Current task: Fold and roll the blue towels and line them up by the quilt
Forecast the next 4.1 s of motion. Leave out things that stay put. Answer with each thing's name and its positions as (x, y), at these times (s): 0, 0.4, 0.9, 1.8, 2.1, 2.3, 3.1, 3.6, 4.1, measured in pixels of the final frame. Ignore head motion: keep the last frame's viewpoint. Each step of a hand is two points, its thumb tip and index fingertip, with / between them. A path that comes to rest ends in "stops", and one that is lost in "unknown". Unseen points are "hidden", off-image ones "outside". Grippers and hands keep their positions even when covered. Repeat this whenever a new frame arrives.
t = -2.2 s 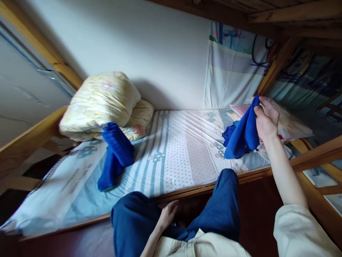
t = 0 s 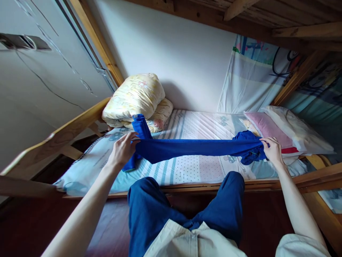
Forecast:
blue towel: (199, 148) (196, 154) (196, 158) (194, 150) (194, 154) (193, 157) (190, 158) stops
left hand: (139, 138)/(139, 135) (137, 144)/(137, 140) (142, 143)/(143, 143) (154, 160)/(157, 161) (154, 171)/(157, 173) (150, 175)/(153, 176) (183, 166)/(182, 161) stops
right hand: (262, 140)/(258, 141) (257, 148)/(257, 148) (248, 148)/(250, 149) (233, 159)/(230, 159) (232, 168)/(229, 168) (233, 170)/(230, 170) (200, 161)/(198, 156) (185, 166)/(183, 159) (215, 162)/(214, 157)

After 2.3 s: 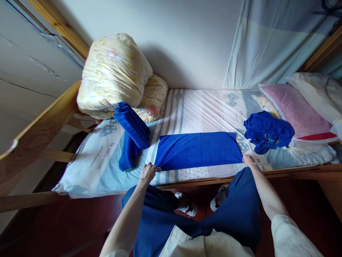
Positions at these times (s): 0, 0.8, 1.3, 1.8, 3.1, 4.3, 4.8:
left hand: (153, 171)/(157, 171) (188, 159)/(186, 152) (186, 162)/(185, 154) (187, 161)/(186, 153) (188, 160)/(187, 152) (184, 158)/(186, 151) (168, 145)/(165, 139)
right hand: (246, 162)/(243, 161) (207, 153)/(204, 147) (190, 159)/(187, 152) (224, 153)/(222, 146) (196, 160)/(196, 152) stops

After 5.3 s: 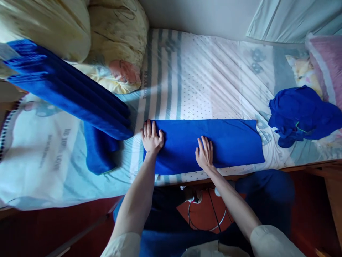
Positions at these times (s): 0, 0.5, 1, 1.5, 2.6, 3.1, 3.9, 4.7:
blue towel: (203, 145) (203, 145) (203, 145) (203, 145) (203, 145) (210, 145) (250, 191) hidden
left hand: (161, 131)/(154, 121) (161, 131)/(154, 121) (162, 131)/(154, 120) (178, 148)/(174, 136) (211, 133)/(212, 125) (210, 119)/(211, 119) (221, 109)/(221, 106) unknown
right hand: (197, 148)/(197, 137) (233, 130)/(235, 121) (246, 126)/(252, 117) (249, 143)/(251, 135) (210, 169)/(211, 166) (210, 165)/(209, 167) (286, 183)/(275, 177) unknown

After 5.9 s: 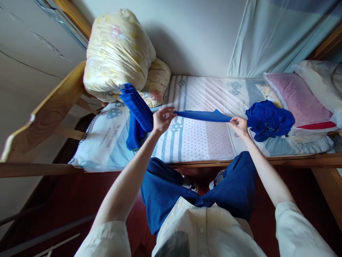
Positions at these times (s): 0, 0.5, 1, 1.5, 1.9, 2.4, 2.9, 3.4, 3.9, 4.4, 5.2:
blue towel: (204, 116) (202, 137) (203, 141) (202, 141) (202, 141) (201, 142) (202, 142) (202, 140) stops
left hand: (177, 113)/(173, 110) (187, 155)/(184, 151) (183, 160)/(180, 158) (187, 147)/(181, 147) (187, 132)/(181, 133) (187, 124)/(187, 123) (186, 121)/(187, 121) (186, 120)/(186, 118) (193, 125)/(190, 119) (193, 138)/(192, 131) (196, 141)/(193, 133)
right hand: (227, 122)/(229, 122) (218, 153)/(221, 153) (219, 158)/(223, 156) (216, 146)/(223, 147) (214, 133)/(220, 135) (215, 124)/(215, 124) (217, 122)/(216, 122) (215, 120)/(216, 120) (210, 125)/(212, 119) (208, 137)/(210, 130) (210, 140)/(214, 133)

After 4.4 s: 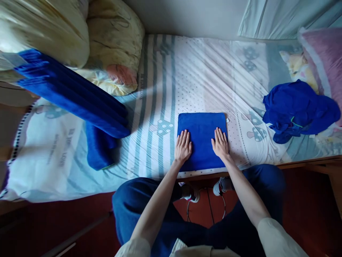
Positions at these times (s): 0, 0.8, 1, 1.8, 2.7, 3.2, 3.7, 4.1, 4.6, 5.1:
blue towel: (202, 141) (202, 141) (202, 141) (202, 141) (205, 142) (205, 145) (205, 142) (205, 142) (204, 148) (204, 147)
left hand: (191, 142)/(189, 131) (195, 145)/(190, 134) (193, 127)/(188, 117) (192, 161)/(189, 150) (179, 168)/(179, 168) (180, 173)/(182, 165) (181, 164)/(182, 161) (180, 160)/(180, 157) (179, 164)/(180, 164) (180, 162)/(181, 163)
right hand: (212, 139)/(214, 129) (214, 143)/(220, 133) (211, 126)/(215, 117) (216, 154)/(218, 143) (228, 162)/(228, 164) (229, 164)/(227, 160) (228, 161)/(227, 159) (227, 156)/(227, 154) (227, 160)/(229, 166) (227, 158)/(226, 162)

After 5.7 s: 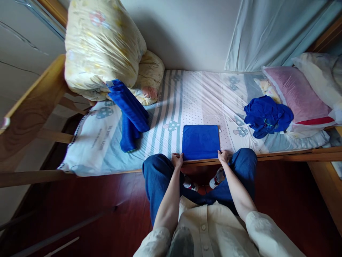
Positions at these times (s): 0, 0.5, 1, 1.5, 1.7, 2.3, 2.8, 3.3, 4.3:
left hand: (181, 153)/(178, 153) (188, 155)/(189, 150) (186, 160)/(191, 152) (184, 161)/(191, 155) (182, 161)/(190, 155) (184, 151)/(184, 153) (183, 153)/(183, 155) (183, 153)/(183, 154) (181, 153)/(182, 151)
right hand: (218, 150)/(218, 152) (215, 150)/(213, 148) (216, 157)/(209, 151) (219, 157)/(212, 153) (219, 156)/(214, 154) (218, 151)/(217, 149) (218, 150)/(220, 152) (219, 149)/(219, 151) (221, 149)/(219, 147)

